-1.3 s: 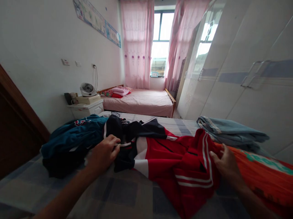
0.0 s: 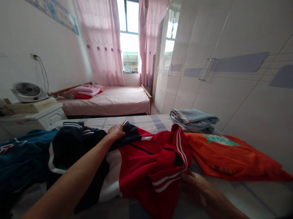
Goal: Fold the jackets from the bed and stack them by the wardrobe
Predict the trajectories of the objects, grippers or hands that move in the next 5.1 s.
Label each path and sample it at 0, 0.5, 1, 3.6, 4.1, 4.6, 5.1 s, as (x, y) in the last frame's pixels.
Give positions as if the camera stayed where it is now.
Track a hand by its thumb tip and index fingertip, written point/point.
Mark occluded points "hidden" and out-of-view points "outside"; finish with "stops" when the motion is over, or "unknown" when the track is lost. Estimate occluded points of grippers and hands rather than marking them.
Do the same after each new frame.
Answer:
red and navy track jacket: (133, 161) (120, 147) (127, 152) (133, 183) (136, 184) (151, 177) (162, 156)
left hand: (126, 134)/(123, 128) (56, 124)/(60, 111) (90, 181)/(93, 158) (117, 136)/(123, 141) (97, 193)/(95, 164) outside/(102, 207) (117, 110)/(116, 102)
right hand: (180, 175)/(175, 173) (180, 101)/(179, 95) (154, 140)/(156, 141) unknown

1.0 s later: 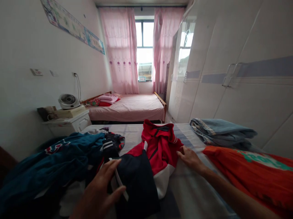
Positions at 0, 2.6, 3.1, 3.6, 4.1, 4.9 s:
red and navy track jacket: (147, 161) (162, 198) (164, 200) (179, 195) (187, 171) (178, 170)
left hand: (121, 188)/(121, 164) (149, 147)/(153, 151) (131, 202)/(127, 172) outside/(133, 218) (142, 119)/(141, 111) (101, 149)/(109, 145)

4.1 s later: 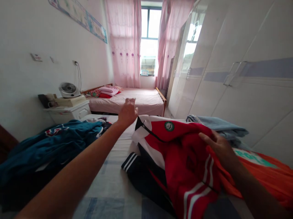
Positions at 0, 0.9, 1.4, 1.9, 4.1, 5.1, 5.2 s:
red and navy track jacket: (176, 161) (166, 158) (166, 168) (162, 168) (150, 162) (147, 164) (146, 162)
left hand: (138, 110)/(137, 103) (95, 132)/(103, 129) (108, 152)/(110, 149) (127, 141)/(129, 140) (139, 157)/(141, 147) (138, 159)/(141, 148) (136, 154)/(139, 145)
right hand: (202, 137)/(201, 132) (226, 125)/(222, 124) (215, 149)/(210, 148) (190, 136)/(186, 135) (184, 144)/(181, 145) (161, 135)/(161, 136) (166, 129)/(165, 130)

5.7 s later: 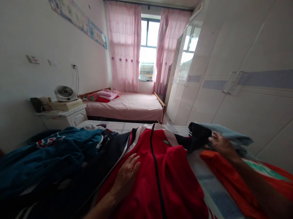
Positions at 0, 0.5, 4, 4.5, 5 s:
red and navy track jacket: (153, 176) (156, 183) (146, 169) (147, 177) (148, 171)
right hand: (210, 137)/(211, 133) (198, 181)/(191, 178) (167, 187)/(162, 180) unknown

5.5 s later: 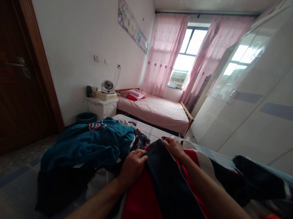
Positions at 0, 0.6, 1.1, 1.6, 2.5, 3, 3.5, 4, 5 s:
red and navy track jacket: (169, 182) (166, 179) (168, 187) outside outside (185, 212) outside (192, 214) (193, 201)
left hand: (144, 160)/(149, 159) (139, 154)/(144, 151) (140, 158)/(149, 152) (143, 159)/(148, 153) (168, 174)/(170, 168) (210, 216)/(211, 200) outside/(228, 216) outside (205, 150)/(200, 147)
right hand: (163, 141)/(164, 143) (162, 132)/(162, 133) (182, 166)/(179, 159) outside outside/(258, 215) (240, 180)/(261, 181) outside outside (252, 205)/(240, 199)

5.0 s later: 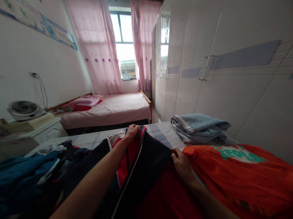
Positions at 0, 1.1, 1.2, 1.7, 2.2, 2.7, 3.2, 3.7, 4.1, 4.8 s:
red and navy track jacket: (140, 179) (140, 174) (140, 175) (133, 186) (126, 213) (126, 218) outside outside outside (132, 200)
left hand: (143, 129)/(141, 128) (146, 123)/(146, 124) (147, 125)/(147, 126) (132, 180)/(129, 171) (123, 172)/(128, 171) outside/(134, 204) outside outside outside (100, 150)/(101, 146)
right hand: (172, 152)/(168, 152) (173, 151)/(170, 152) (173, 151)/(170, 152) (172, 152)/(170, 152) (170, 149)/(170, 151) (171, 148)/(166, 146) (174, 157)/(169, 150) (180, 179)/(174, 167) outside (149, 137)/(150, 135)

